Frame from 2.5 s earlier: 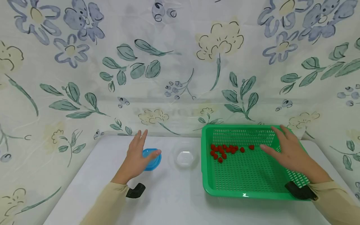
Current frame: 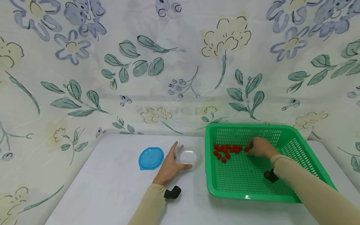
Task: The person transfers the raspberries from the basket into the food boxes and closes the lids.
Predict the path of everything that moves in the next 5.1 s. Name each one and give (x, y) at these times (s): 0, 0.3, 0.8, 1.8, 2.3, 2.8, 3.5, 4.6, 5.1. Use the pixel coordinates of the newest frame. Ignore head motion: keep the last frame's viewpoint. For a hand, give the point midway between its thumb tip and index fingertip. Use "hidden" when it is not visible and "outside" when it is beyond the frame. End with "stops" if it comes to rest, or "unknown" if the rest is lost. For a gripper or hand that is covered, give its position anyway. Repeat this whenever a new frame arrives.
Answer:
red raspberry: (246, 150) (246, 150) (246, 147) (234, 151) (214, 157) (194, 156) (176, 152) (183, 154) hidden
right hand: (237, 151) (236, 152) (236, 149) (222, 153) (203, 159) (183, 158) (167, 152) (174, 152) (173, 152)

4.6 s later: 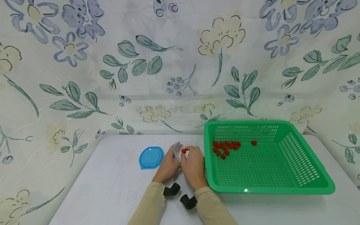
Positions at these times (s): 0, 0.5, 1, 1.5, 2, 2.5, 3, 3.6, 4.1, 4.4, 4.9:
red raspberry: (184, 151) hidden hidden hidden (188, 160) stops
right hand: (175, 150) (174, 151) (166, 157) (170, 155) (189, 145) (215, 137) (236, 130) (244, 134) (245, 141) (244, 145) (244, 148)

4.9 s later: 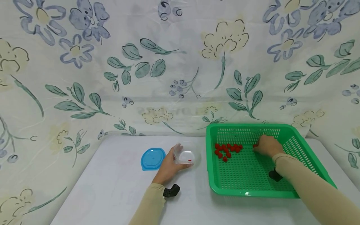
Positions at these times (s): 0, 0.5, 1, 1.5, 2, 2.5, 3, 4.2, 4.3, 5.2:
red raspberry: (255, 146) (254, 144) (252, 141) (248, 145) (237, 152) (222, 159) (204, 158) (179, 153) (180, 153) (188, 155)
right hand: (246, 150) (243, 147) (241, 144) (235, 148) (225, 154) (210, 160) (194, 159) (171, 153) (172, 153) (178, 153)

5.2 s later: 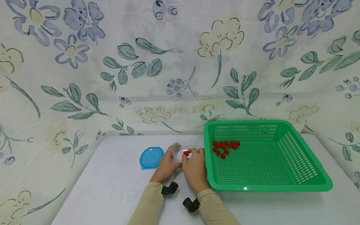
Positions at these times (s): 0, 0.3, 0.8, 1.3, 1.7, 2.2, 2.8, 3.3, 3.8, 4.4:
red raspberry: (186, 153) (185, 157) (178, 159) stops
right hand: (177, 152) (177, 152) (169, 155) (172, 150) (188, 138) (207, 130) (221, 131) (225, 136) (226, 142) (229, 145)

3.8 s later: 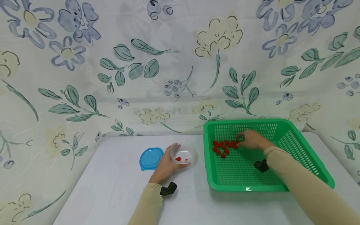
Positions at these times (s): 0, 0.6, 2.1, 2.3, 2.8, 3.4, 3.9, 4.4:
red raspberry: (238, 144) (239, 144) (238, 139) (237, 138) (234, 142) (227, 146) (213, 155) (200, 156)
right hand: (226, 142) (229, 145) (227, 140) (226, 139) (223, 142) (216, 148) (203, 158) (191, 159)

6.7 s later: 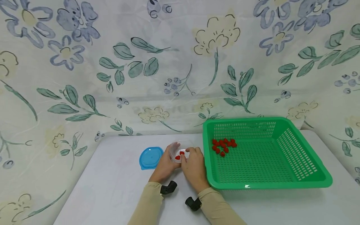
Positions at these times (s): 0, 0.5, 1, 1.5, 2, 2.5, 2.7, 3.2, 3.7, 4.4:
right hand: (175, 152) (167, 157) (167, 150) (183, 139) (201, 130) (211, 126) (214, 126) (219, 134) (222, 142) (224, 146)

